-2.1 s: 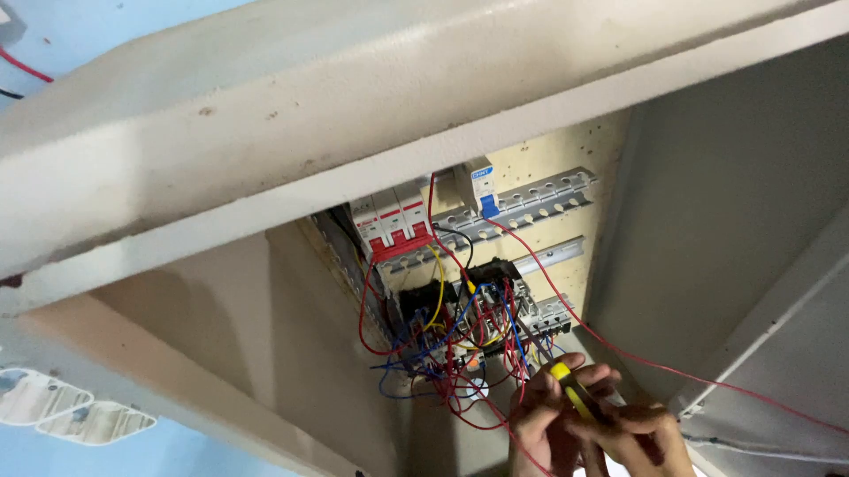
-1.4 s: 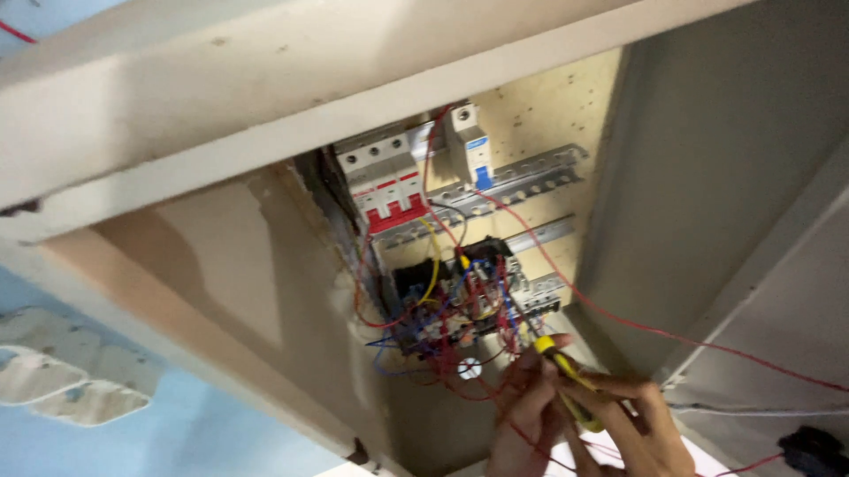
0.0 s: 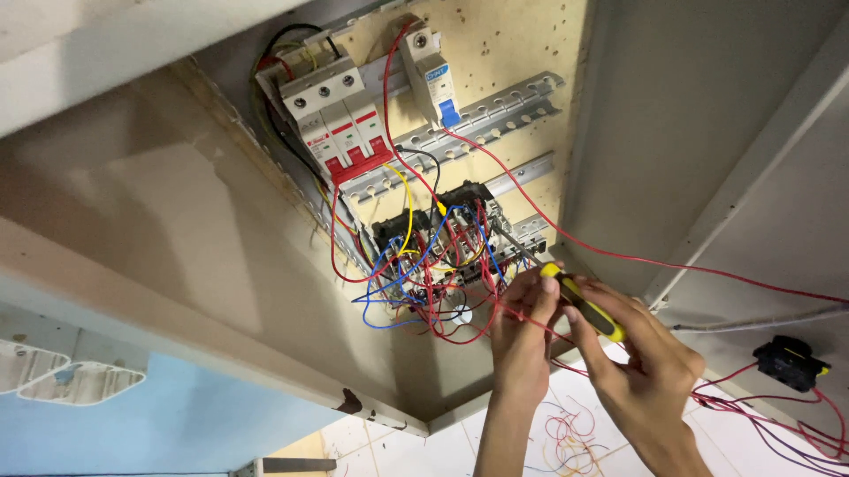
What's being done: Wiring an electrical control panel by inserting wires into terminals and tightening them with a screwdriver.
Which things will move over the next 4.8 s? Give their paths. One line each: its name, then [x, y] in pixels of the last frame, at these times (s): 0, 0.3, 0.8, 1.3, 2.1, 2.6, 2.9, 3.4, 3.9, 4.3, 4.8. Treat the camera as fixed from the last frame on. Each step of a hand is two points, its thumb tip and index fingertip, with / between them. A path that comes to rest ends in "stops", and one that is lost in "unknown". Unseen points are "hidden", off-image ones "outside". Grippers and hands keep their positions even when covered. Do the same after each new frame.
yellow and black screwdriver: [557, 277] [558, 277] [555, 277] [549, 274] [552, 274] [551, 278] [553, 275] [548, 279] [552, 271] [550, 279] [529, 308]
left hand: [549, 280]/[554, 270] [553, 280]/[554, 271] [549, 281]/[558, 267] [543, 276]/[558, 261] [545, 274]/[581, 268] [537, 278]/[579, 267] [544, 275]/[577, 261] [526, 273]/[557, 262] [542, 273]/[566, 257] [540, 271]/[566, 258] [517, 305]/[555, 288]
right hand: [572, 311]/[584, 292] [572, 313]/[582, 293] [573, 325]/[570, 305] [578, 332]/[558, 318] [566, 312]/[565, 299] [568, 337]/[563, 297] [581, 322]/[602, 261] [568, 323]/[571, 291] [581, 320]/[582, 289] [570, 324]/[556, 320] [540, 360]/[535, 337]

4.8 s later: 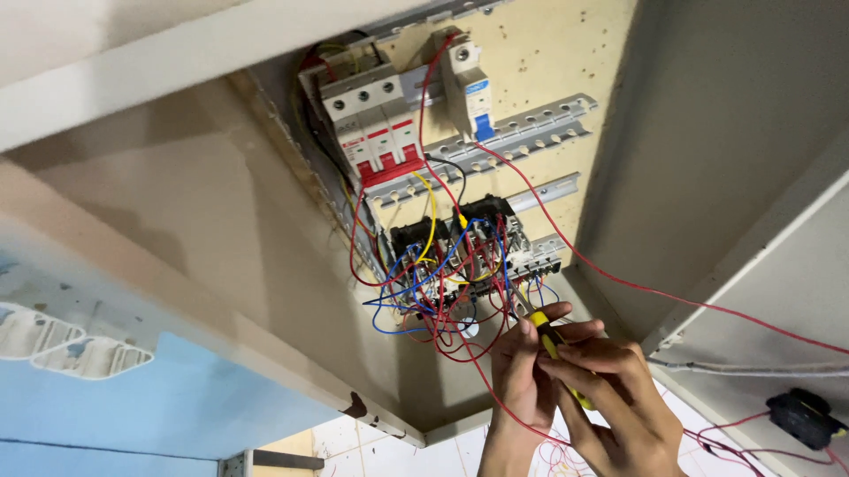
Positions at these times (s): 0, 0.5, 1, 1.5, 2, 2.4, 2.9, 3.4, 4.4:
yellow and black screwdriver: [543, 329] [538, 312] [538, 310] [538, 308] [541, 307] [538, 307] [549, 309] stops
left hand: [529, 324]/[569, 310] [533, 311]/[556, 290] [536, 310]/[562, 291] [541, 310]/[562, 290] [541, 309]/[564, 289] [537, 308]/[561, 287] [541, 305]/[558, 308] [534, 305]/[567, 299] [540, 314]/[560, 293]
right hand: [551, 384]/[548, 360] [534, 361]/[534, 341] [541, 358]/[536, 342] [544, 353]/[539, 340] [545, 349]/[543, 338] [534, 366]/[529, 341] [560, 355]/[592, 316] [547, 348]/[562, 314] [563, 341]/[570, 318]

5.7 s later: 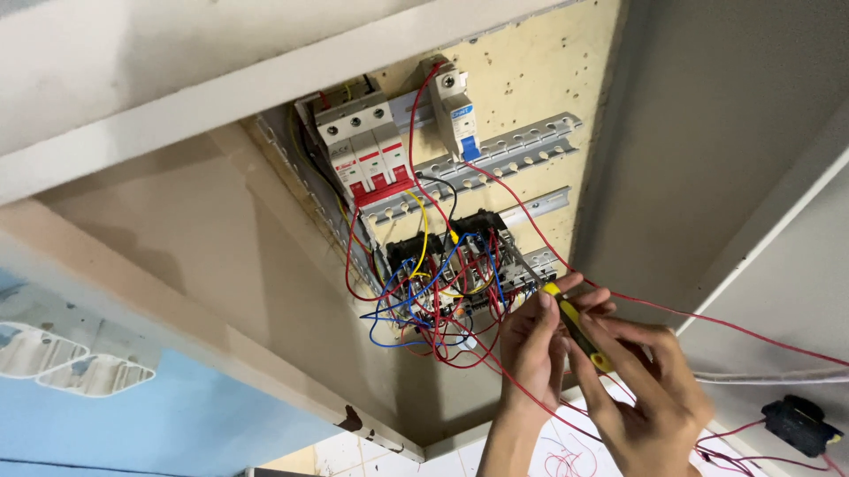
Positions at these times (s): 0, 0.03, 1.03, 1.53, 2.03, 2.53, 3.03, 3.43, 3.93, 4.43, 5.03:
yellow and black screwdriver: [556, 297] [555, 294] [550, 287] [550, 280] [549, 278] [551, 283] [549, 284] [552, 285] [544, 291] [542, 292] [551, 288]
left hand: [548, 297]/[580, 279] [546, 292]/[579, 275] [539, 282]/[567, 275] [553, 281]/[580, 278] [544, 285]/[567, 273] [543, 284]/[569, 272] [533, 286]/[553, 274] [546, 292]/[554, 277] [542, 296]/[565, 291] [527, 291]/[563, 282] [547, 292]/[578, 283]
right hand: [575, 347]/[588, 321] [574, 345]/[587, 317] [564, 330]/[579, 305] [578, 325]/[565, 318] [599, 334]/[581, 294] [580, 340]/[594, 302] [576, 340]/[578, 296] [580, 335]/[585, 300] [580, 335]/[585, 318] [562, 350]/[570, 305] [582, 342]/[553, 311]

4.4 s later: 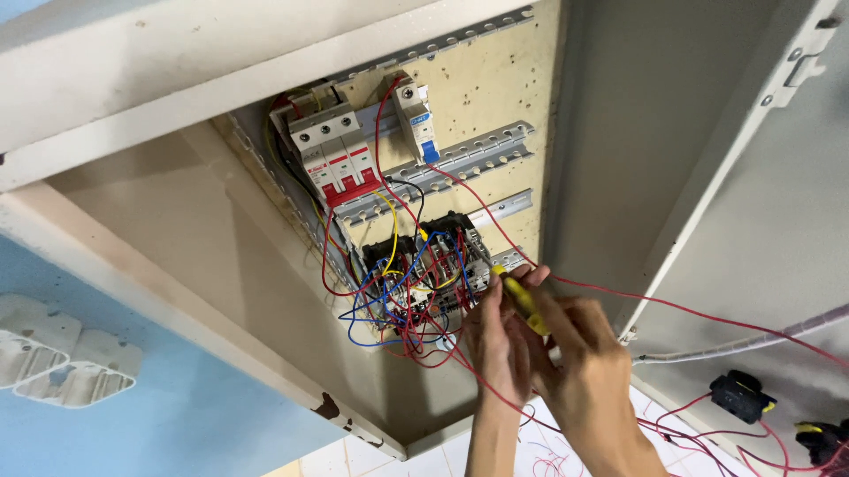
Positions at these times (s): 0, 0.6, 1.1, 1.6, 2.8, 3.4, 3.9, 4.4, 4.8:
yellow and black screwdriver: [505, 280] [513, 275] [529, 315] [497, 317] [475, 306] [468, 302] [465, 301] [471, 300] [476, 301]
left hand: [493, 280]/[526, 271] [510, 279]/[537, 270] [528, 319]/[557, 310] [484, 320]/[497, 313] [476, 323]/[491, 308] [482, 318]/[497, 319] [456, 308]/[483, 321] [483, 324]/[504, 331] [471, 306]/[504, 303]
right hand: [524, 330]/[528, 288] [542, 323]/[513, 293] [547, 355]/[558, 331] [510, 351]/[511, 327] [475, 340]/[480, 316] [475, 331]/[480, 319] [478, 328]/[481, 320] [462, 338]/[463, 324] [472, 347]/[505, 313]

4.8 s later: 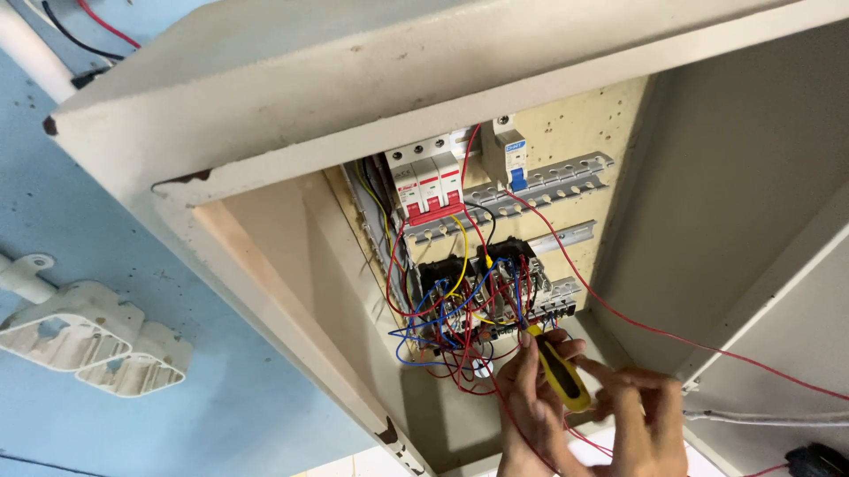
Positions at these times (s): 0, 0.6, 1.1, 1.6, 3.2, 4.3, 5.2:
yellow and black screwdriver: [539, 338] [529, 341] [534, 340] [530, 344] [536, 455] [506, 382] [506, 382]
left hand: [527, 340]/[561, 340] [522, 340]/[567, 335] [534, 343]/[574, 333] [519, 339]/[570, 326] [486, 458]/[516, 447] [508, 393]/[500, 376] [506, 381]/[520, 374]
right hand: [542, 390]/[579, 357] [533, 401]/[561, 370] [540, 394]/[571, 362] [542, 400]/[559, 374] outside [517, 412]/[510, 403] [511, 434]/[501, 385]

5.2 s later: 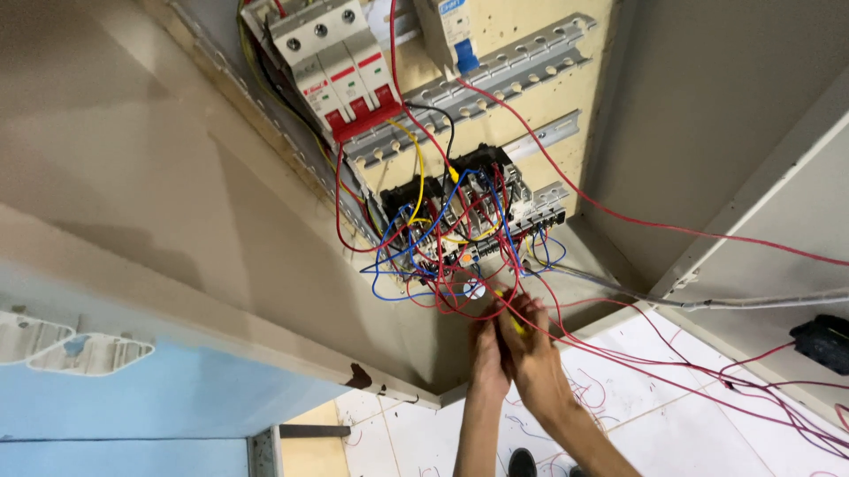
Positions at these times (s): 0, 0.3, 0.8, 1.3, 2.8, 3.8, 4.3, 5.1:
yellow and black screwdriver: [503, 303] [500, 300] [493, 308] [492, 308] [487, 329] stops
left hand: [502, 303]/[516, 294] [497, 307]/[513, 298] [486, 310]/[498, 307] [492, 316]/[492, 300] [487, 317]/[486, 311] stops
right hand: [512, 353]/[497, 307] [507, 332]/[501, 314] [499, 337]/[506, 328] [503, 336]/[504, 325] [489, 351]/[494, 328] [494, 349]/[496, 326] stops

